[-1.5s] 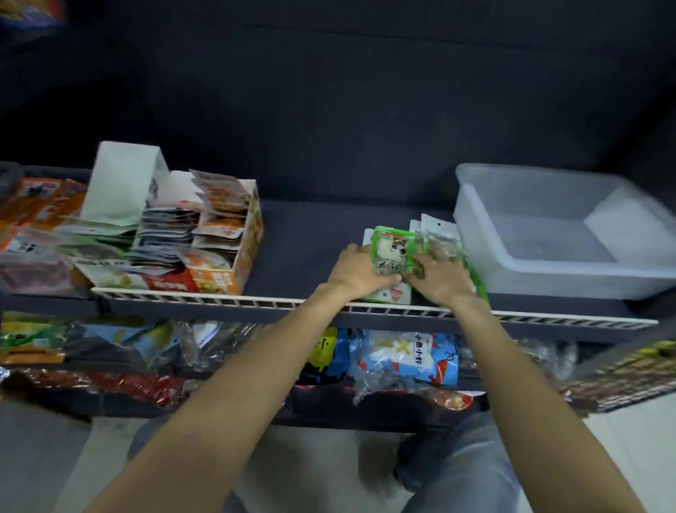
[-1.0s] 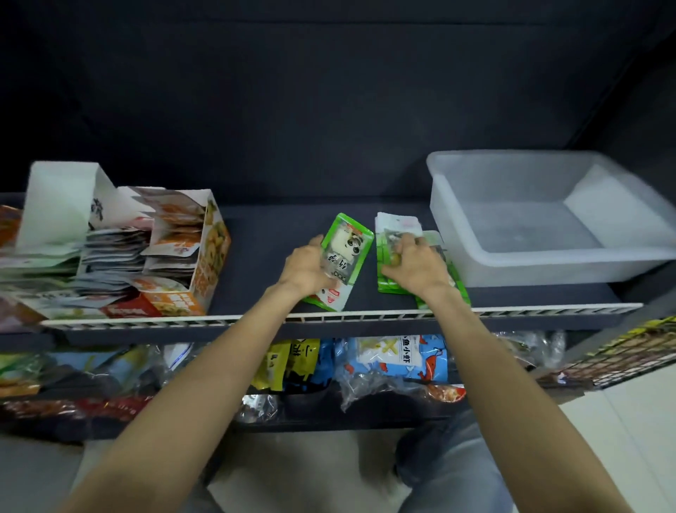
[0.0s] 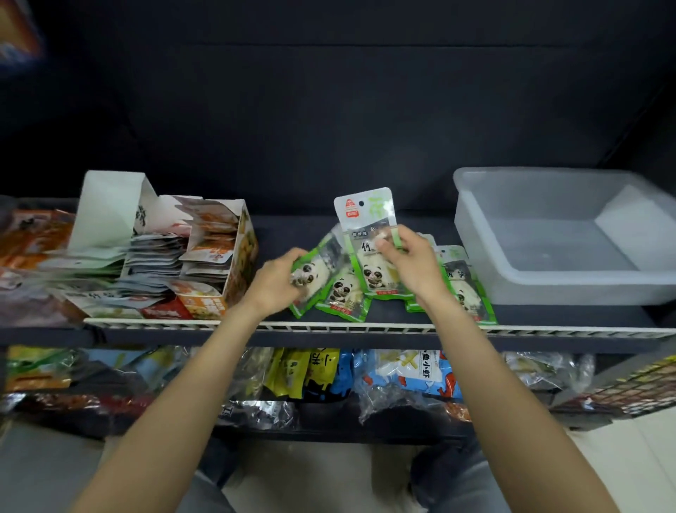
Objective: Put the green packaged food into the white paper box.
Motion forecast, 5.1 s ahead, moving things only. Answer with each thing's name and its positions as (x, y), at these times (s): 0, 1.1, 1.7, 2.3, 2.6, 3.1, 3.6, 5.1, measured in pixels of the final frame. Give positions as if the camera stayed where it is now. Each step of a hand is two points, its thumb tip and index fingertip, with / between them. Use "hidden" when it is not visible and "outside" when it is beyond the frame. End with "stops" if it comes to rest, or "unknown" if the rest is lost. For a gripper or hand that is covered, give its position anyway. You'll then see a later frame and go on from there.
green panda snack packet: (317, 273) (5, 231) (26, 212) (48, 248) (62, 255) hidden hidden hidden
green panda snack packet: (373, 243) (81, 180) (78, 195) (84, 231) (95, 241) hidden hidden hidden
green panda snack packet: (346, 292) (346, 292) (346, 292) (346, 292) (346, 292) (346, 292) (354, 276) (14, 238)
green panda snack packet: (420, 273) (420, 273) (420, 273) (420, 273) (420, 273) (420, 273) (413, 269) (175, 126)
left hand: (306, 291)/(310, 259) outside (33, 216)/(34, 202) (12, 261)/(39, 252) (13, 257)/(32, 243) (313, 259)/(321, 241) (365, 287)/(335, 255) (41, 233)/(42, 223)
right hand: (377, 240)/(376, 243) (99, 201)/(104, 195) (55, 209)/(41, 184) (88, 218)/(107, 216) (97, 225)/(118, 230) (378, 266)/(369, 257) (392, 282)/(424, 253) (194, 154)/(198, 148)

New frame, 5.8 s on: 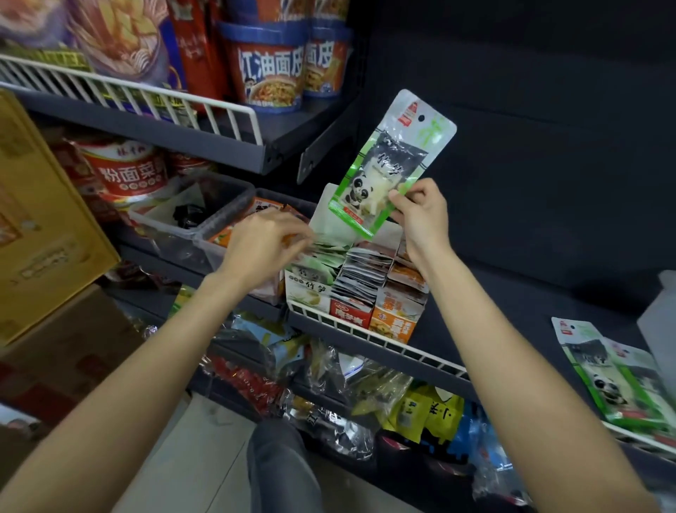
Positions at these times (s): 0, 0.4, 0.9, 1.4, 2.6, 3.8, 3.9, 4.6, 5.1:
green panda snack packet: (393, 162) (327, 199) (346, 241) (342, 242) hidden hidden hidden hidden hidden
green panda snack packet: (604, 370) (604, 370) (604, 370) (597, 361) (532, 335) (315, 239) (315, 232) (323, 244) (325, 244)
green panda snack packet: (650, 381) (650, 381) (650, 381) (650, 381) (585, 361) (410, 180) (408, 180) (378, 190) (352, 194)
left hand: (307, 239)/(311, 236) (321, 267)/(317, 248) (339, 260)/(334, 246) (537, 328)/(537, 318) (532, 338)/(518, 321) (297, 237)/(310, 232) (300, 221)/(305, 216) (306, 238)/(311, 239) (298, 245)/(303, 250)
right hand: (391, 196)/(401, 195) (349, 222)/(346, 222) (368, 245)/(346, 213) (598, 370)/(591, 356) (588, 360)/(598, 351) (409, 198)/(413, 195) (405, 198)/(409, 195) (379, 203)/(382, 202) (357, 205)/(358, 200)

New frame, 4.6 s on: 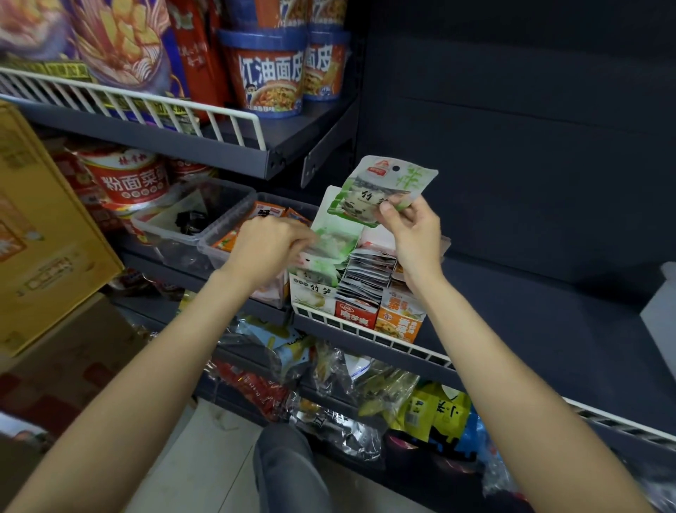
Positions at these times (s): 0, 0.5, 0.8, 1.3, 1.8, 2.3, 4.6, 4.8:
green panda snack packet: (327, 246) (329, 246) (327, 261) hidden hidden hidden hidden hidden
green panda snack packet: (380, 191) (354, 196) (334, 236) (329, 241) (341, 246) hidden hidden hidden
bunch of orange and white snack packets: (404, 292) (404, 292) (404, 292) (404, 292) (404, 292) (417, 263) stops
left hand: (310, 241)/(315, 241) (302, 249)/(307, 253) (315, 263)/(317, 256) (326, 270)/(318, 256) (415, 306)/(411, 289) (417, 285)/(427, 261) (417, 271)/(413, 272) (420, 239)/(419, 237)
right hand: (382, 204)/(385, 203) (359, 207)/(360, 202) (345, 226)/(348, 226) (333, 240)/(332, 235) (446, 278)/(454, 254) (436, 240)/(437, 235) (434, 250)/(439, 238) (442, 235)/(441, 233)

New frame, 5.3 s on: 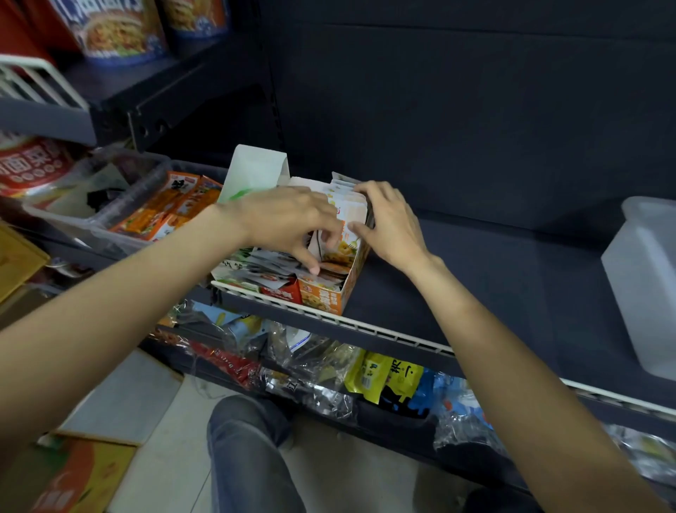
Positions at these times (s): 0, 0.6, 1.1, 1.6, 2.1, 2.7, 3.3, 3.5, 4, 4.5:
left hand: (321, 273)/(329, 246) (330, 199)/(339, 189) (328, 256)/(334, 246) (357, 213)/(348, 173) (378, 205)/(347, 158) (369, 198)/(357, 164) (349, 191)/(350, 177) (338, 176)/(349, 175) (342, 198)/(348, 198) (334, 197)/(330, 200)
right hand: (349, 224)/(356, 188) (355, 204)/(354, 196) (348, 226)/(357, 193) (374, 212)/(385, 175) (388, 186)/(377, 177) (375, 183)/(368, 195) (360, 184)/(359, 180) (362, 185)/(362, 186) (366, 185)/(362, 178) (359, 190)/(353, 198)

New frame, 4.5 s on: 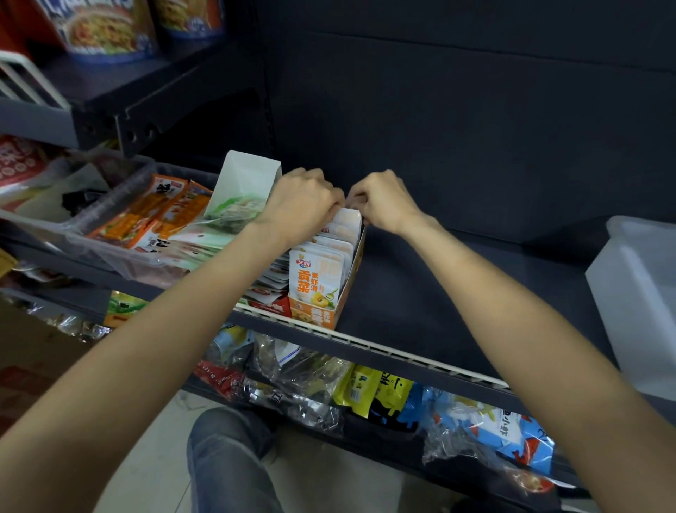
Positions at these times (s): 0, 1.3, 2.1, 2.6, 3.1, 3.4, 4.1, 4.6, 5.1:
bunch of orange and white snack packets: (325, 254) (339, 249) (342, 234) (342, 234) (333, 240) stops
left hand: (328, 208)/(324, 210) (350, 206)/(339, 162) (366, 217)/(334, 180) (371, 216)/(353, 176) (331, 303)/(325, 293) (335, 302)/(326, 293) (325, 324)/(324, 317) (327, 318)/(328, 309) (333, 307)/(331, 308)
right hand: (354, 201)/(348, 209) (377, 206)/(376, 183) (375, 210)/(371, 193) (374, 216)/(373, 191) (340, 269)/(329, 260) (345, 269)/(341, 266) (353, 228)/(354, 228) (343, 235)/(356, 232) (355, 219)/(355, 217)

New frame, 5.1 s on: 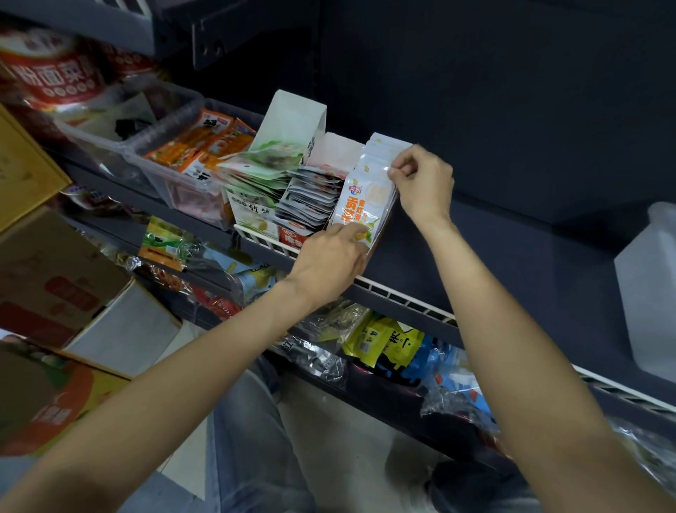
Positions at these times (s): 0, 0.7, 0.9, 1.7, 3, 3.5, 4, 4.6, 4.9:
bunch of orange and white snack packets: (370, 190) (375, 189) (374, 188) (373, 193) (361, 208) stops
left hand: (361, 251)/(358, 253) (383, 204)/(372, 159) (381, 204)/(373, 162) (405, 173)/(379, 132) (293, 190)/(295, 176) (317, 186)/(320, 163) (307, 144)/(319, 150) (331, 131)/(333, 116) (311, 207)/(320, 178)
right hand: (393, 170)/(393, 168) (384, 173)/(397, 167) (388, 172)/(395, 165) (405, 168)/(399, 162) (312, 171)/(319, 149) (342, 135)/(344, 132) (345, 128)/(341, 133) (346, 134)/(343, 124) (349, 136)/(339, 123)

